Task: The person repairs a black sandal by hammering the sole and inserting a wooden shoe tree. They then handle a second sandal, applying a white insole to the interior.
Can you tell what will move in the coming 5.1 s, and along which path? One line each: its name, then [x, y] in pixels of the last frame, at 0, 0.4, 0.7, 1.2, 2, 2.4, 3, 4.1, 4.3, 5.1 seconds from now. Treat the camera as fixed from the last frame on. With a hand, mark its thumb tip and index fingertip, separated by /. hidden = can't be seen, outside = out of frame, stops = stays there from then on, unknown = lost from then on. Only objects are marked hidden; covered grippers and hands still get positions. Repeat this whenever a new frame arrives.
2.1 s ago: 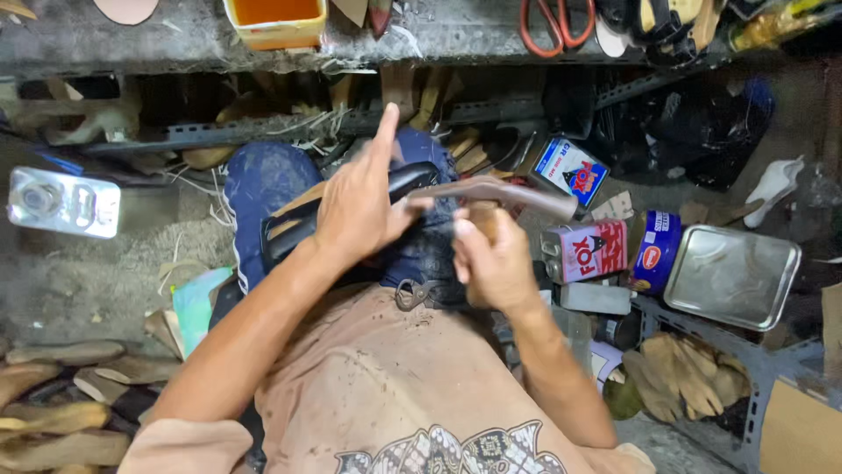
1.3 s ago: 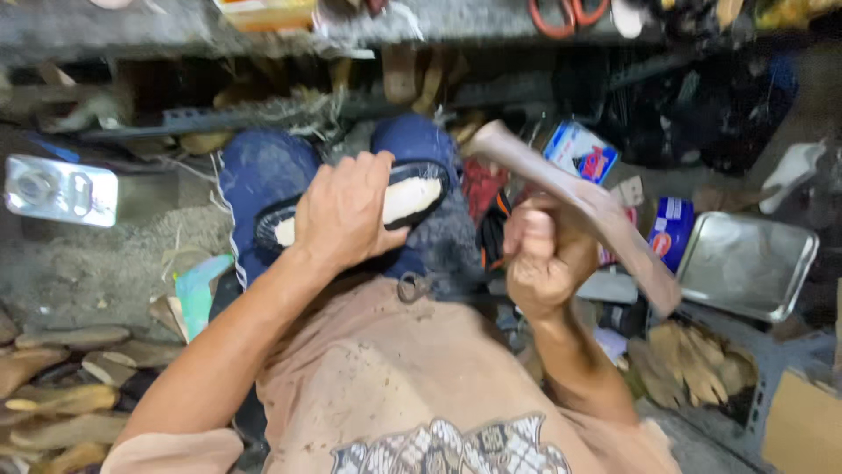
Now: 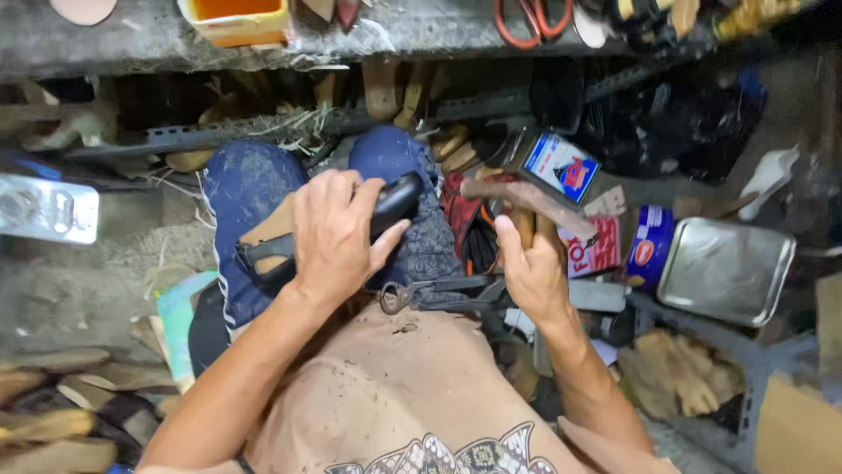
black sandal on wooden last: [329, 230] [328, 230] [321, 230] [327, 227] [328, 206] [324, 206] [308, 222] [298, 219] [299, 218] [314, 240]
wooden-handled cobbler's hammer: [524, 200] [481, 227] [472, 200] [500, 180] [512, 173] [482, 145] outside [472, 10] stops
left hand: [404, 231]/[378, 185] [419, 214]/[382, 190] [418, 212]/[378, 193] [421, 224]/[385, 193] [334, 240]/[310, 216] [332, 240]/[310, 217] [294, 242]/[310, 203] [232, 215]/[304, 181] [234, 215]/[306, 181] [253, 220]/[320, 186]
right hand: [505, 211]/[514, 217] [448, 224]/[456, 228] [429, 212]/[434, 208] [472, 195]/[477, 228] [488, 196]/[489, 231] [459, 174]/[464, 208] [453, 45]/outside [379, 170]/[374, 160] stops

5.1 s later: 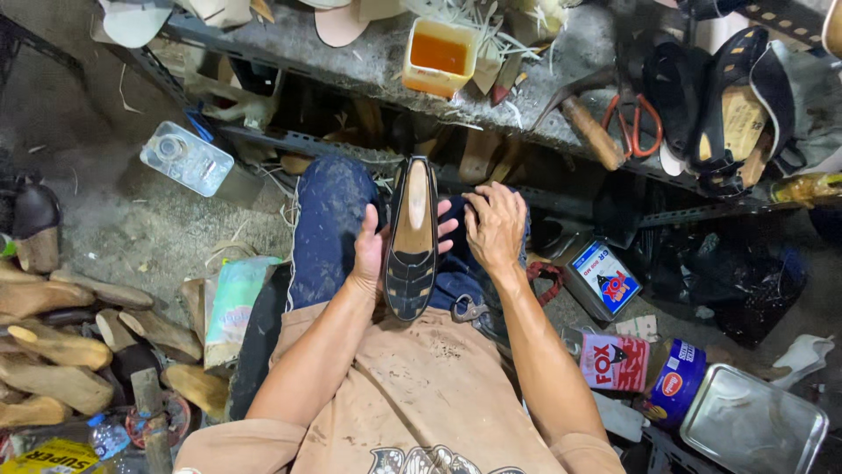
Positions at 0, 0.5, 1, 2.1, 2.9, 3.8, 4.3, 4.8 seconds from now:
black sandal on wooden last: [412, 240] [428, 224] [427, 230] [352, 178] [352, 183] [340, 193] [419, 290] [431, 234]
dark metal pincers: [479, 316] [490, 328] [498, 306] [431, 279] [439, 278] [464, 343] [487, 351] [487, 351]
red-handled scissors: [630, 118] [630, 118] [630, 118] [630, 118] [630, 118] [630, 118] [623, 158] [617, 197]
left hand: [368, 210]/[427, 203] [389, 266]/[431, 278] [434, 224]/[417, 187] [355, 172]/[327, 131] [347, 183]/[315, 145] [318, 151]/[307, 125] [429, 266]/[422, 243] [421, 208]/[420, 199]
right hand: [469, 211]/[466, 203] [490, 329]/[500, 319] [484, 344]/[490, 346] [434, 284]/[424, 283] [441, 287]/[424, 282] [473, 358]/[482, 349] [619, 95]/[635, 77] [622, 151]/[621, 126]

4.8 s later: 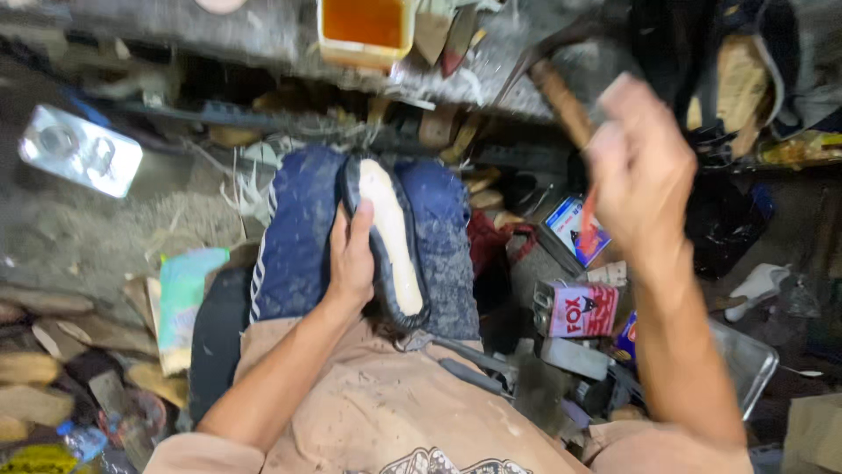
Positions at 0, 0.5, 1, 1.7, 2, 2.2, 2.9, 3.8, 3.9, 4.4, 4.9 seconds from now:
black sandal on wooden last: [385, 241] [383, 238] [391, 234] [391, 233] [393, 250] [393, 251] [305, 253] [355, 289] [372, 283] [315, 267] [388, 264]
dark metal pincers: [458, 361] [458, 361] [458, 361] [458, 361] [458, 361] [458, 361] [458, 361] [447, 329] [463, 329] [448, 271] [456, 358]
red-handled scissors: [595, 204] [482, 355] [454, 339] [440, 279] [518, 149] [509, 197] [619, 93] stops
left hand: [369, 217]/[369, 199] [359, 203]/[370, 217] [355, 208]/[372, 200] [368, 210]/[377, 194] [365, 223]/[377, 201] [363, 228]/[374, 195] [288, 284]/[297, 213] [352, 324]/[391, 238] [374, 318]/[407, 238] [294, 223]/[342, 180] [415, 291]/[429, 238]
right hand: [603, 152]/[603, 119] [453, 337]/[432, 311] [451, 309]/[445, 283] [412, 286]/[403, 273] [506, 128]/[526, 83] [490, 137]/[507, 80] [470, 311]/[488, 304] [447, 376]/[423, 358] [459, 370]/[443, 356] [443, 314]/[435, 304] [474, 285]/[474, 269]

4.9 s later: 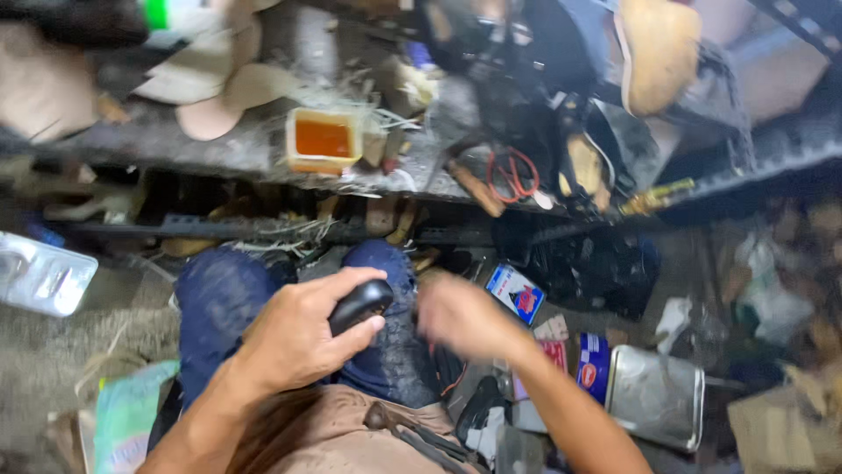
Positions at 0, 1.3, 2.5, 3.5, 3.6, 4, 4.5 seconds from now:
black sandal on wooden last: [350, 309] [336, 317] [353, 309] [358, 340] [353, 344] [330, 339] [319, 351]
wooden-handled cobbler's hammer: [468, 178] [446, 301] [476, 266] [464, 335] [439, 331] [450, 316] [429, 325]
left hand: [375, 328]/[380, 283] [413, 311]/[393, 295] [414, 308]/[400, 295] [400, 354]/[383, 341] [393, 355]/[389, 331] [366, 353]/[362, 331] [340, 363]/[342, 331]
right hand: [426, 327]/[424, 316] [437, 308]/[429, 305] [472, 278]/[477, 304] [433, 345]/[432, 336] [426, 348]/[424, 340] [428, 339]/[434, 341] [417, 343]/[417, 334]

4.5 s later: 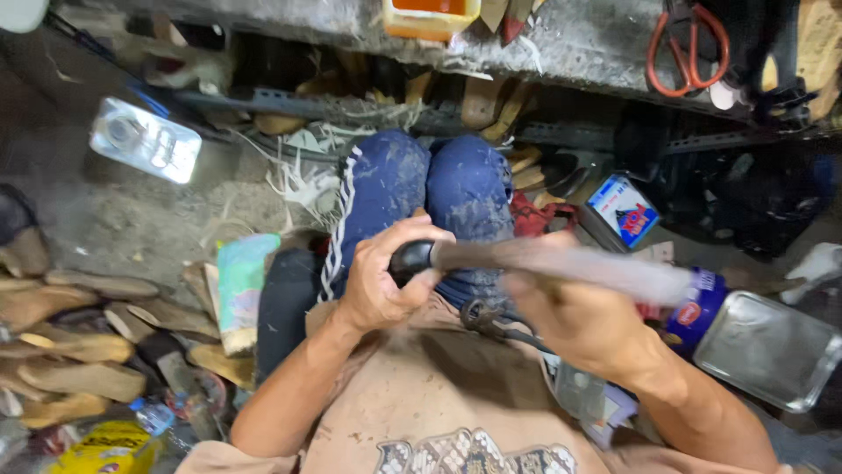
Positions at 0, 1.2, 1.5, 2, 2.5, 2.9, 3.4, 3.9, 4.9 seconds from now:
black sandal on wooden last: [412, 258] [374, 244] [369, 246] [407, 224] [440, 227] [438, 221] [439, 225] [448, 237] [459, 216]
wooden-handled cobbler's hammer: [553, 261] [463, 281] [449, 278] [632, 229] [622, 273] [586, 295] [572, 285] [632, 253] [587, 236]
left hand: [432, 275]/[438, 242] [276, 232]/[341, 250] [265, 221]/[324, 243] [421, 264]/[410, 189] [492, 247]/[478, 178] [489, 247]/[476, 176] [475, 246]/[476, 155] [521, 256]/[496, 154] [516, 238]/[498, 136]
right hand: [532, 279]/[531, 265] [415, 287]/[432, 299] [442, 274]/[453, 307] [603, 238]/[586, 290] [593, 271]/[582, 271] [535, 259]/[536, 262] [541, 275]/[528, 250] [598, 264]/[599, 244] [571, 247]/[565, 271]

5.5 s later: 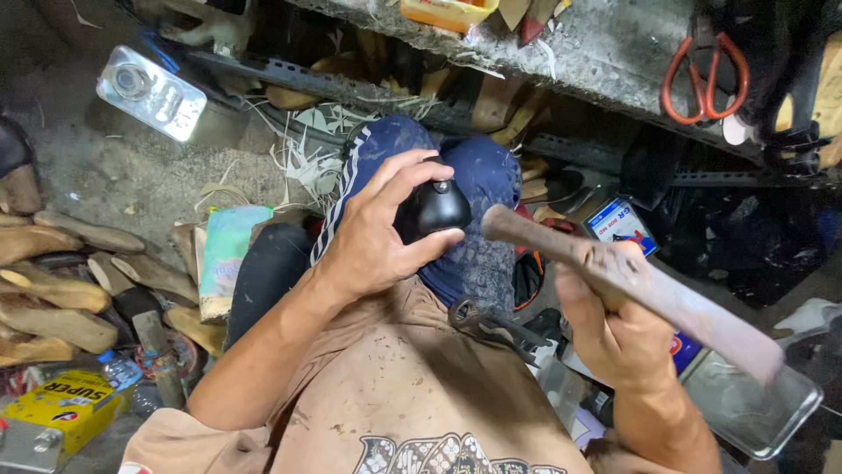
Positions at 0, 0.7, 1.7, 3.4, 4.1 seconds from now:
black sandal on wooden last: [429, 211] [358, 214] [383, 202] [415, 191] [423, 195]
wooden-handled cobbler's hammer: [616, 274] [477, 208] [495, 226] [585, 336] [572, 215]
left hand: [457, 241]/[448, 180] [375, 240]/[359, 182] [355, 226]/[356, 169] [383, 231]/[338, 148] [378, 233]/[346, 153]
right hand: [564, 276]/[562, 297] [440, 239]/[445, 231] [427, 232]/[442, 267] [521, 321]/[505, 303] [532, 221]/[528, 199]

